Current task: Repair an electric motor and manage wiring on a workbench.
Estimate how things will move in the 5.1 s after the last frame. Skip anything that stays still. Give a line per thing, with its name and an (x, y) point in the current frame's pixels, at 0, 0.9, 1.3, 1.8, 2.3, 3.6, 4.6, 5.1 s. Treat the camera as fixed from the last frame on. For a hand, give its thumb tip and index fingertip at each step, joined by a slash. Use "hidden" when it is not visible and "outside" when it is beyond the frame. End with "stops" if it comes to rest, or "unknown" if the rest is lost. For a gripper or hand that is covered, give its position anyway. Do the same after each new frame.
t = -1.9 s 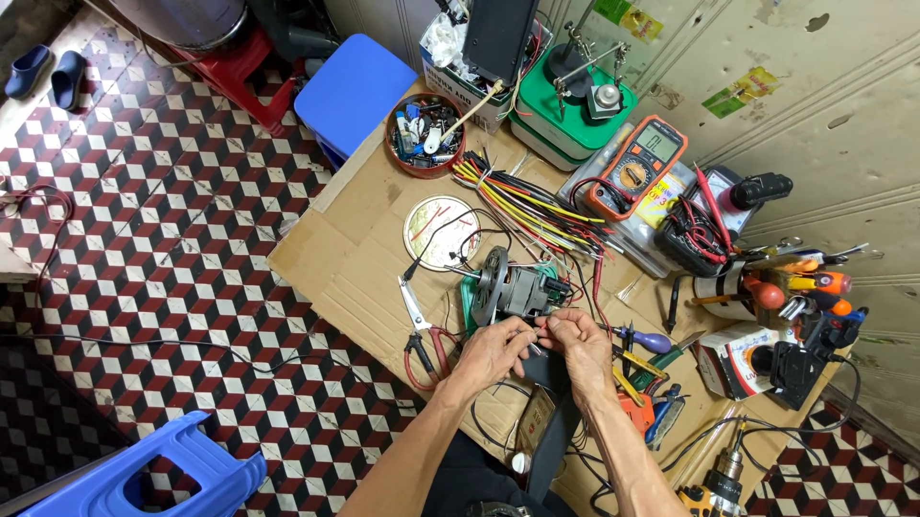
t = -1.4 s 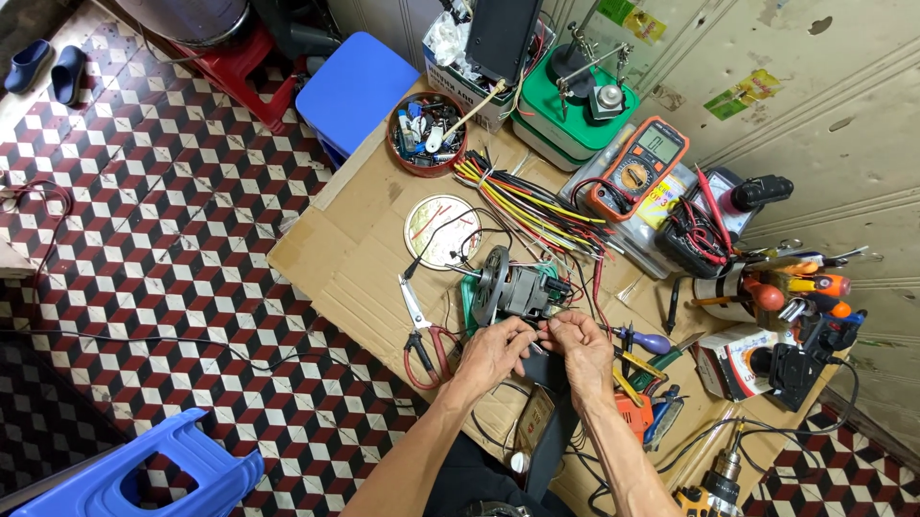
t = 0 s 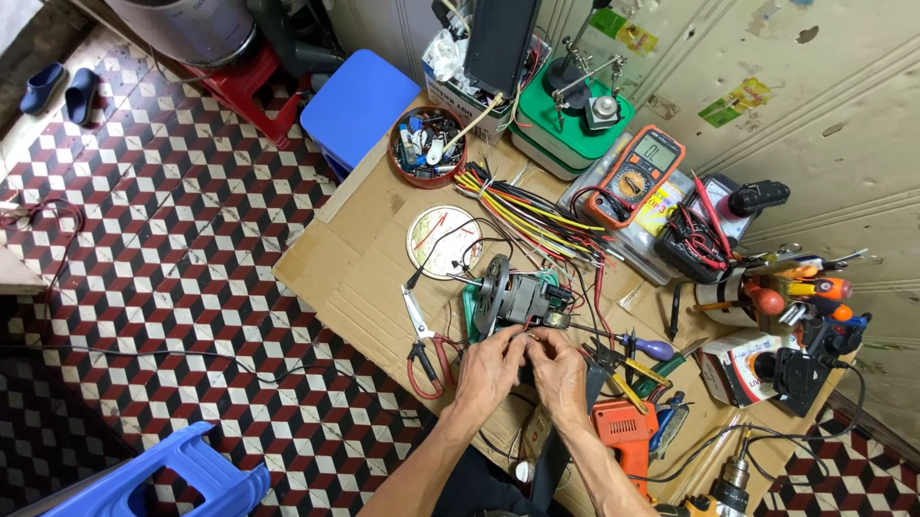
left hand: (524, 340)/(524, 328) (518, 336)/(516, 333) (512, 344)/(515, 342) (490, 344)/(488, 346) (499, 353)/(484, 336) (514, 346)/(516, 343) (522, 344)/(522, 329) (525, 336)/(520, 335)

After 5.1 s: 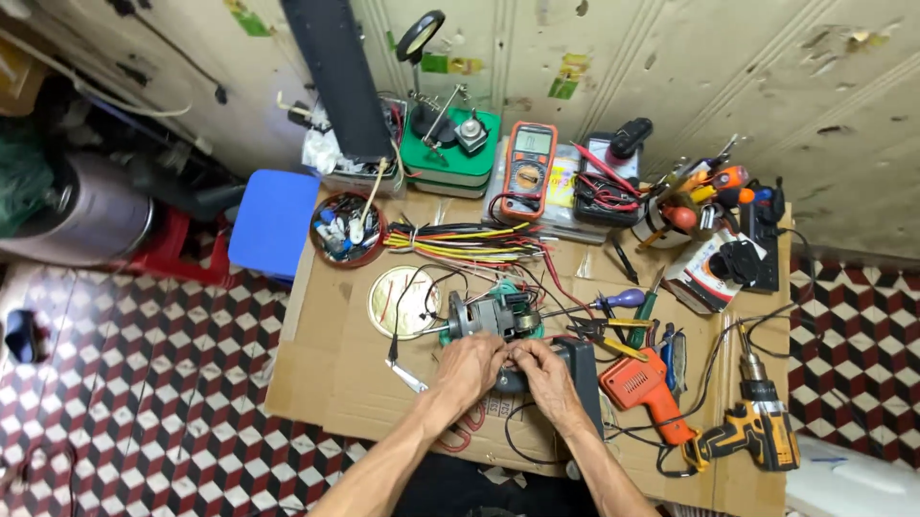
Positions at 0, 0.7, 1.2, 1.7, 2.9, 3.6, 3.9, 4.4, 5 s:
left hand: (502, 356)/(498, 357) (502, 361)/(494, 362) (493, 376)/(498, 345) (502, 363)/(497, 361) (503, 364)/(499, 354) (503, 359)/(497, 361) (499, 351)/(493, 355) (497, 378)/(496, 364) (495, 366)/(494, 360)
right hand: (518, 353)/(509, 355) (514, 367)/(515, 357) (519, 360)/(515, 361) (519, 358)/(513, 361) (518, 366)/(514, 362) (510, 370)/(507, 366) stops

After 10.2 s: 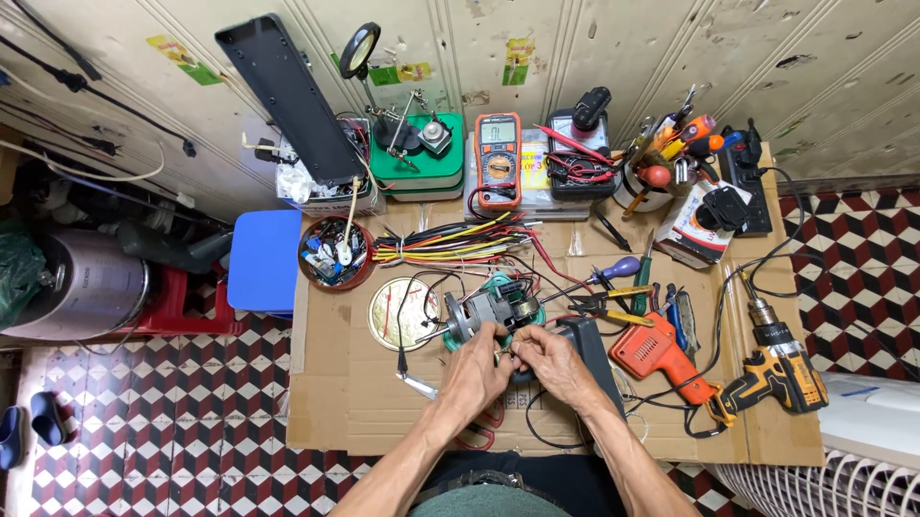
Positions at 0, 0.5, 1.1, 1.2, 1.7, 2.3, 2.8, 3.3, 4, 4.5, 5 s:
left hand: (505, 349)/(499, 337) (503, 353)/(500, 347) (504, 352)/(506, 345) (503, 353)/(505, 347) (503, 352)/(499, 353) (499, 357)/(494, 357) (504, 360)/(502, 356) (502, 362)/(497, 360) stops
right hand: (515, 346)/(512, 351) (515, 345)/(512, 352) (516, 357)/(519, 349) (516, 359)/(520, 350) (523, 352)/(513, 347) (514, 360)/(513, 349) (522, 362)/(510, 356) (515, 361)/(511, 361) (512, 368)/(510, 363) (508, 372)/(515, 366) (511, 356)/(509, 357)

